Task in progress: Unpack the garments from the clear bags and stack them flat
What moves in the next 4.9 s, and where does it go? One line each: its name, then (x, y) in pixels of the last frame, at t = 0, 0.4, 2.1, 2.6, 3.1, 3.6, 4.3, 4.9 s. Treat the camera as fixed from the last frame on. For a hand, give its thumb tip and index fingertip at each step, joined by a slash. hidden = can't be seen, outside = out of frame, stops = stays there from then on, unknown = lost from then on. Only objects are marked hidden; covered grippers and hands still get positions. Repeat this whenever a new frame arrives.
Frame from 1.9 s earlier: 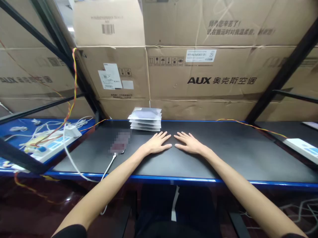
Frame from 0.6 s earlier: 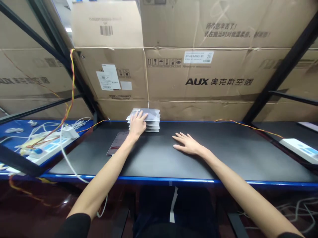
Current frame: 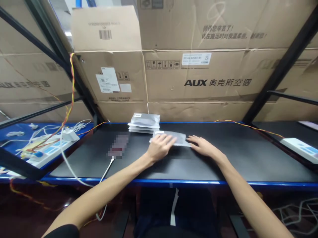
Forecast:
translucent plastic garment bag: (172, 138) (177, 139) (175, 138) (175, 137) (174, 138) (175, 138) (179, 132) (179, 129)
left hand: (169, 143)/(176, 139) (168, 150)/(176, 145) unknown
right hand: (189, 144)/(185, 140) (189, 139)/(187, 135) (185, 147)/(182, 147) (190, 148)/(190, 150) (185, 153)/(181, 153) (190, 148)/(192, 152) (187, 142)/(186, 141) (191, 138)/(190, 131)

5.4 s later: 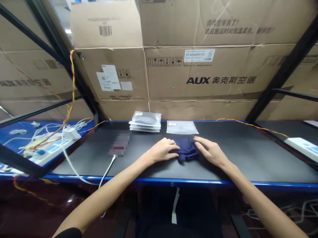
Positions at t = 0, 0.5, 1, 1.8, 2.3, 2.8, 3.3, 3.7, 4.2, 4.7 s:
navy blue underwear: (186, 149) (185, 150) (180, 153) (171, 152) (172, 152) (172, 156) (174, 159) (175, 160) (175, 156) (176, 157)
left hand: (178, 155)/(180, 150) (175, 145)/(174, 144) (161, 149)/(162, 148) (138, 151)/(137, 148) (151, 151)/(154, 146) (144, 162)/(149, 165) (152, 155)/(153, 159) (162, 150)/(168, 147) (163, 133)/(164, 133) (170, 146)/(171, 141)
right hand: (196, 145)/(192, 140) (192, 159)/(192, 147) (193, 156)/(189, 147) (195, 162)/(190, 151) (200, 159)/(195, 157) (206, 173)/(199, 173) (208, 159)/(203, 156) (204, 154)/(199, 152) (196, 132)/(195, 132) (186, 141)/(183, 137)

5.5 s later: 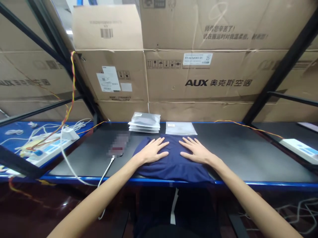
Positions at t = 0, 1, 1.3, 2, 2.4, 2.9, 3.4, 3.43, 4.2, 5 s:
translucent plastic garment bag: (146, 118) (147, 119) (158, 124) (175, 143) (176, 144) (177, 142) (179, 142) (179, 142) (173, 140) (173, 141)
left hand: (168, 154)/(169, 143) (144, 125)/(150, 118) (156, 131)/(162, 123) (157, 144)/(165, 143) (156, 149)/(159, 150) (159, 148)/(161, 149) (161, 150)/(162, 150) (160, 150)/(162, 150) (152, 142)/(155, 142) (174, 151)/(175, 143)
right hand: (181, 154)/(179, 141) (181, 154)/(179, 141) (183, 151)/(181, 140) (192, 144)/(188, 141) (193, 143)/(189, 140) (173, 153)/(168, 151) (165, 153)/(162, 152) (165, 153)/(163, 152) (195, 151)/(191, 150) (185, 154)/(181, 154)

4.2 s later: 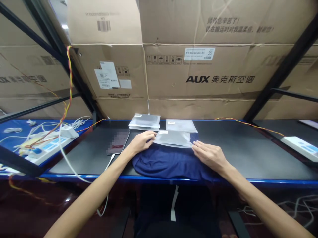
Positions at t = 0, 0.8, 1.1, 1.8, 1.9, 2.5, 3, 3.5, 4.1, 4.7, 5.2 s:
translucent plastic garment bag: (173, 138) (173, 139) (173, 137) (173, 134) (173, 133) (175, 131) (178, 125) stops
black underwear: hidden hidden (175, 145) (172, 154) (172, 153) (172, 154) (173, 153) (173, 152) (177, 146) (177, 145) (191, 140)
left hand: (152, 140)/(156, 140) (175, 149)/(176, 141) (171, 147)/(178, 145) (160, 158)/(168, 159) (160, 158)/(168, 159) (160, 158)/(167, 159) (164, 156)/(173, 153) (164, 155)/(174, 151) (180, 155)/(181, 148) (164, 150)/(176, 146) (187, 144)/(186, 140)
right hand: (195, 149)/(192, 148) (186, 152)/(182, 152) (191, 147)/(188, 147) (190, 143)/(181, 141) (190, 141)/(182, 139) (191, 131)/(187, 131) (190, 131)/(185, 130) (193, 131)/(189, 129) (193, 148)/(188, 143) (197, 152)/(192, 145) (201, 148)/(195, 142)

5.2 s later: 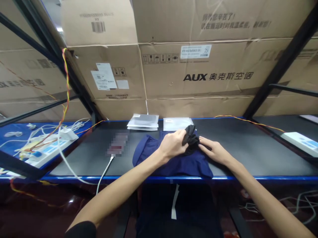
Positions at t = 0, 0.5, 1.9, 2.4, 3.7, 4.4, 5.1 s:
black underwear: (190, 138) (188, 144) (179, 146) (168, 146) (169, 154) (173, 153) (176, 151)
left hand: (186, 143)/(185, 138) (188, 150)/(188, 145) (169, 145)/(168, 145) (139, 145)/(137, 148) (145, 166)/(150, 168) (164, 134)/(168, 130) (165, 131)/(165, 130)
right hand: (200, 146)/(194, 141) (198, 146)/(195, 141) (198, 150)/(194, 140) (200, 149)/(195, 140) (208, 166)/(201, 170) (199, 139)/(197, 138) (194, 134)/(194, 131)

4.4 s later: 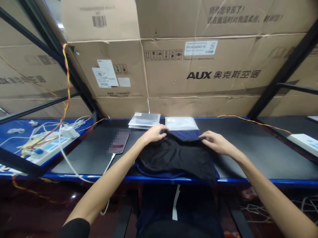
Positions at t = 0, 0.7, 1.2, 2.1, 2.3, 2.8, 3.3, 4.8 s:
translucent plastic garment bag: (146, 118) (146, 118) (146, 118) (146, 118) (146, 119) (156, 120) (179, 138) (185, 138)
left hand: (166, 134)/(170, 130) (166, 131)/(167, 129) (170, 158)/(173, 142) (161, 138)/(163, 131) (148, 128)/(153, 120) (154, 125)/(160, 118) (182, 149)/(186, 141) (168, 144)/(169, 145)
right hand: (202, 139)/(200, 138) (197, 134)/(197, 131) (183, 153)/(179, 140) (184, 157)/(181, 143) (186, 154)/(182, 143) (190, 148)/(187, 143) (197, 143)/(191, 141) (174, 150)/(170, 149)

